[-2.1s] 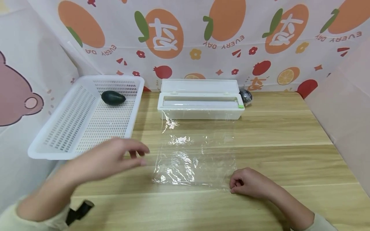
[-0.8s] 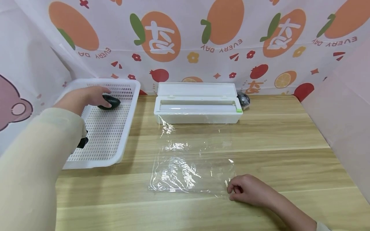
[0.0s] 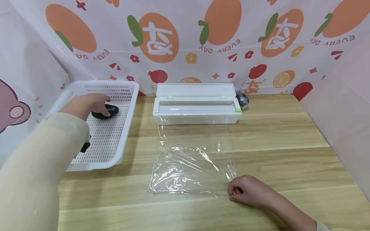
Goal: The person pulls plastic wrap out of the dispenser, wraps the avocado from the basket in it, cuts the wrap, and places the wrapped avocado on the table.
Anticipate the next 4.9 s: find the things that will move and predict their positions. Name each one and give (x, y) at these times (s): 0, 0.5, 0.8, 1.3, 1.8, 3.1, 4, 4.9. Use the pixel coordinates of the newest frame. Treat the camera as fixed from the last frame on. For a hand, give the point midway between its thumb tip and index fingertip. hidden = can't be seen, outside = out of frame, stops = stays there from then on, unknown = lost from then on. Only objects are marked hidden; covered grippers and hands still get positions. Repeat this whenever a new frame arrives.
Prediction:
dark green avocado: (105, 112) (107, 115) (110, 108) (109, 104) (105, 95) (165, 136) (191, 174) (188, 168)
left hand: (98, 109) (103, 115) (106, 111) (104, 108) (100, 98) (163, 137) (185, 176) (182, 169)

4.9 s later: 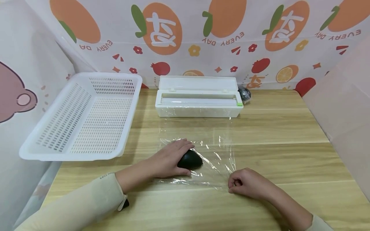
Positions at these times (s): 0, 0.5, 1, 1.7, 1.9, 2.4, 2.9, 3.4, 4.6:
clear plastic wrap sheet: (196, 149) (196, 149) (196, 149) (196, 148) (196, 148) (196, 146) (196, 142) (195, 138) (196, 134)
right hand: (221, 192) (221, 192) (221, 193) (206, 188) (201, 188) (201, 183) (200, 166) (190, 162) (188, 153)

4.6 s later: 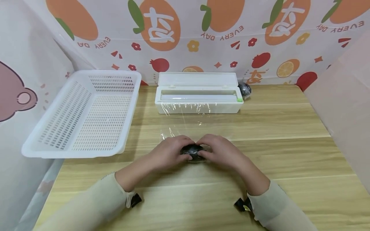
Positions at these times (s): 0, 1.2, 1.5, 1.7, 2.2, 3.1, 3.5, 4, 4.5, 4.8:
dark green avocado: (194, 152) (194, 147) (193, 146) (192, 145) (195, 144) (193, 142) (193, 141) (194, 141) (194, 139) (195, 137)
left hand: (184, 152) (183, 141) (182, 147) (182, 146) (183, 143) (183, 139) (183, 138) (173, 127) (181, 140) (181, 136)
right hand: (187, 150) (182, 148) (182, 146) (182, 144) (194, 132) (190, 134) (188, 138) (188, 137) (188, 134) (194, 126)

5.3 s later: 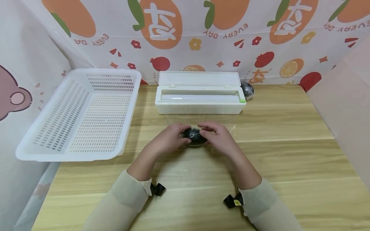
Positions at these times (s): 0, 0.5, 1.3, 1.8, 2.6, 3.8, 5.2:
dark green avocado: (195, 137) (196, 136) (197, 133) (196, 131) (196, 128) (195, 124) (196, 119)
clear plastic wrap sheet: (198, 125) (198, 125) (198, 123) (197, 122) (197, 121) (196, 118) (197, 115)
left hand: (182, 134) (182, 132) (184, 130) (183, 128) (184, 128) (182, 123) (184, 118)
right hand: (189, 129) (188, 132) (190, 127) (189, 129) (191, 123) (189, 122) (191, 120)

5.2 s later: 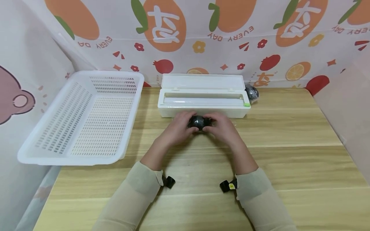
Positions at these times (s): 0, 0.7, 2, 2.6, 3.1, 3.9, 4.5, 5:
right hand: (194, 123) (194, 122) (195, 120) (196, 118) (198, 118) (198, 119) (205, 118) (198, 120)

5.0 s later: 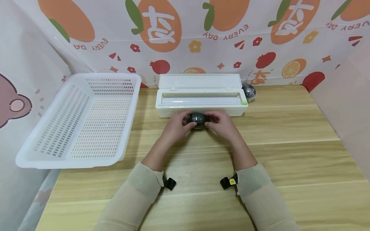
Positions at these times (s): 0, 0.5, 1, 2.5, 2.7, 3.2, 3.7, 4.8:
dark green avocado: (198, 119) (199, 120) (202, 123) (198, 126) (199, 126) (207, 126) stops
clear plastic wrap sheet: (199, 117) (200, 117) (207, 121) (209, 123) (209, 124) (221, 125) stops
left hand: (184, 118) (186, 117) (191, 119) (191, 123) (191, 122) (199, 115) (226, 104) (235, 107)
right hand: (195, 119) (195, 118) (205, 113) (225, 101) (225, 101) (225, 100) (226, 101) (228, 102)

